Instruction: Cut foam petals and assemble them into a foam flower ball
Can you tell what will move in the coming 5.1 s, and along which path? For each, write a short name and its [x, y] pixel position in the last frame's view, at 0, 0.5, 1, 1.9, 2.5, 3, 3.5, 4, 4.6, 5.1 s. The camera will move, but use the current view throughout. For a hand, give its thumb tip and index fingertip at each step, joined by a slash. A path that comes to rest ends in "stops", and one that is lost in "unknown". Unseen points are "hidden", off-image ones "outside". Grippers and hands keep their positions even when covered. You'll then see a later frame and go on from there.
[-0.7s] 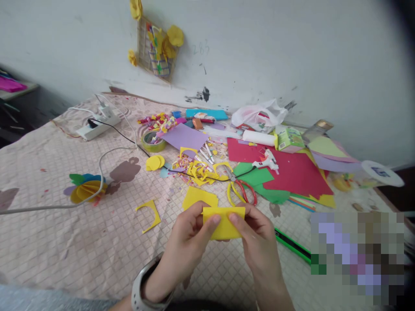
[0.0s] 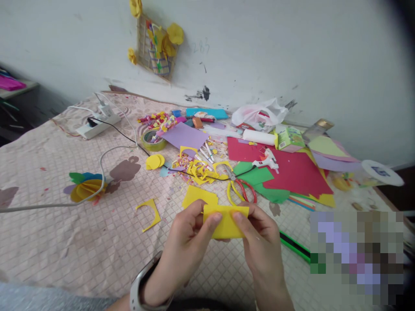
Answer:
yellow foam rectangle: [226, 221] [225, 221] [225, 221] [224, 223] [219, 233] [224, 216] [225, 216] [221, 218] [224, 214] [217, 217]
left hand: [224, 214]/[210, 227] [224, 212]/[210, 227] [224, 212]/[210, 227] [220, 214]/[206, 230] [217, 214]/[208, 230] [225, 216]/[218, 218] [220, 210]/[213, 212] [209, 197]/[208, 207] [219, 219]/[212, 227] [207, 215]/[207, 224]
right hand: [232, 213]/[233, 216] [232, 212]/[233, 219] [231, 212]/[232, 219] [229, 215]/[231, 221] [224, 229]/[233, 238] [231, 216]/[235, 228] [231, 216]/[235, 227] [230, 216]/[233, 230] [231, 213]/[234, 224] [225, 218]/[226, 224]

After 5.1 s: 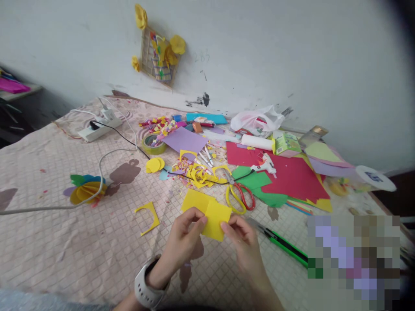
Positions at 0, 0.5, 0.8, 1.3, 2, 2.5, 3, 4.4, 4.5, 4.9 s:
yellow foam rectangle: [216, 220] [218, 258] [238, 240] [215, 263] [210, 268] [167, 184] [155, 176] [210, 207] [210, 208] [214, 211]
yellow foam circle: [153, 165] [153, 165] [153, 165] [153, 165] [153, 165] [153, 165] [154, 165] [217, 201] [215, 204] [217, 209]
left hand: [206, 218]/[206, 227] [212, 240]/[214, 248] [197, 238]/[197, 246] [205, 251]/[205, 259] [201, 261]/[201, 269] [163, 178]/[164, 179] [152, 172]/[151, 173] [209, 205]/[204, 206] [209, 204]/[204, 207] [211, 204]/[209, 212]
right hand: [224, 221]/[225, 227] [217, 237]/[218, 245] [244, 228]/[245, 238] [221, 245]/[223, 255] [224, 250]/[226, 260] [222, 241]/[221, 249] [219, 243]/[218, 249] [213, 207]/[214, 209] [210, 211]/[213, 213] [220, 208]/[221, 216]

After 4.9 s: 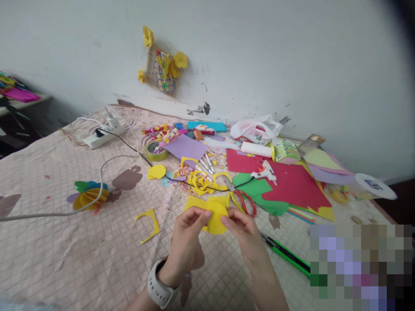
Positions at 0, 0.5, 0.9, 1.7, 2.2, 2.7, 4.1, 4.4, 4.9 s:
yellow foam rectangle: [215, 219] [224, 222] [226, 224] [228, 228] [229, 229] [228, 227] [229, 236] [227, 230] [224, 217]
yellow foam circle: [218, 216] [226, 212] [228, 215] [229, 219] [230, 220] hidden hidden hidden hidden
left hand: [212, 212]/[210, 219] [219, 220]/[216, 223] [219, 221]/[218, 227] [220, 223]/[217, 230] [221, 226]/[219, 230] [221, 224]/[215, 232] [217, 222]/[215, 224] [225, 233]/[218, 234] [225, 228]/[224, 225]
right hand: [221, 215]/[222, 224] [228, 215]/[230, 229] [231, 216]/[234, 225] [234, 217]/[238, 230] [233, 218]/[238, 232] [235, 217]/[236, 205] [225, 223]/[217, 224] [222, 220]/[216, 220] [230, 220]/[230, 220]

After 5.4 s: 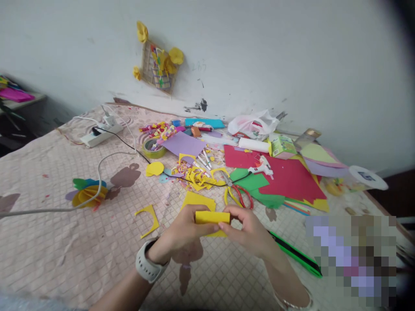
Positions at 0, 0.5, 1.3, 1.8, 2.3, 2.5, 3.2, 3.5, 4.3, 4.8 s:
yellow foam rectangle: [213, 220] [213, 230] [201, 213] [205, 208] [204, 207] [204, 207] [210, 216] [211, 217] [207, 210] [206, 208]
scissors with red and yellow handles: [233, 190] [233, 190] [231, 189] [254, 208] [239, 225] [234, 228] [278, 220] [271, 213] [252, 220] [240, 227]
left hand: [220, 227]/[216, 224] [221, 235]/[212, 236] [211, 210]/[209, 209] [214, 204]/[211, 204] [213, 202]/[211, 202] [214, 203]/[211, 205] [220, 211]/[216, 216] [223, 217]/[219, 220] [217, 205]/[216, 204] [215, 203]/[213, 204]
right hand: [221, 224]/[223, 226] [221, 228]/[223, 232] [232, 199]/[238, 195] [250, 219]/[241, 213] [244, 260]/[224, 224] [238, 273]/[219, 226] [228, 226]/[242, 225] [227, 221]/[237, 224] [216, 218]/[224, 220] [210, 225]/[217, 224]

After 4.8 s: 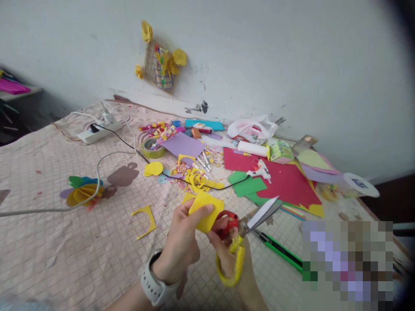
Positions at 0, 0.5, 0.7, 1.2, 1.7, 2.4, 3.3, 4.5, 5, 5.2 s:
yellow foam rectangle: [206, 211] [212, 220] [211, 221] [209, 220] [206, 213] [205, 214] [205, 214] [206, 212] [210, 209] [211, 210]
scissors with red and yellow handles: [241, 231] [267, 216] [268, 215] [262, 215] [230, 236] [230, 238] [231, 238] [233, 235] [239, 236] [241, 235]
left hand: [216, 205]/[213, 206] [225, 218]/[221, 218] [225, 220]/[221, 221] [226, 222]/[223, 223] [222, 212]/[221, 216] [222, 213]/[218, 215] [222, 212]/[217, 211] [221, 209]/[216, 209] [226, 214]/[225, 212] [227, 214]/[227, 213]
right hand: [210, 228]/[216, 227] [227, 218]/[238, 219] [226, 219]/[234, 224] [225, 216]/[233, 222] [225, 264]/[212, 233] [231, 272]/[208, 238] [229, 269]/[212, 241] [233, 259]/[219, 246] [244, 270]/[222, 242] [245, 270]/[225, 243]

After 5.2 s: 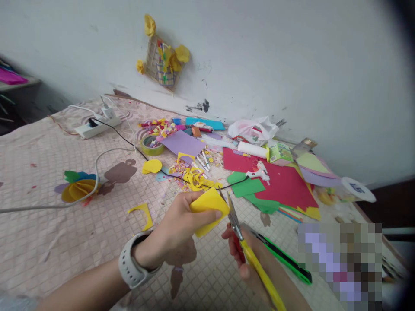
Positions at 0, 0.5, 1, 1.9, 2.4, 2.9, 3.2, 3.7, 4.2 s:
scissors with red and yellow handles: [239, 237] [243, 237] [245, 236] [246, 237] stops
right hand: [242, 272]/[222, 244] [238, 266]/[229, 242] [244, 270]/[231, 244] [246, 262]/[234, 249] [247, 264]/[236, 251] [246, 262]/[238, 252] unknown

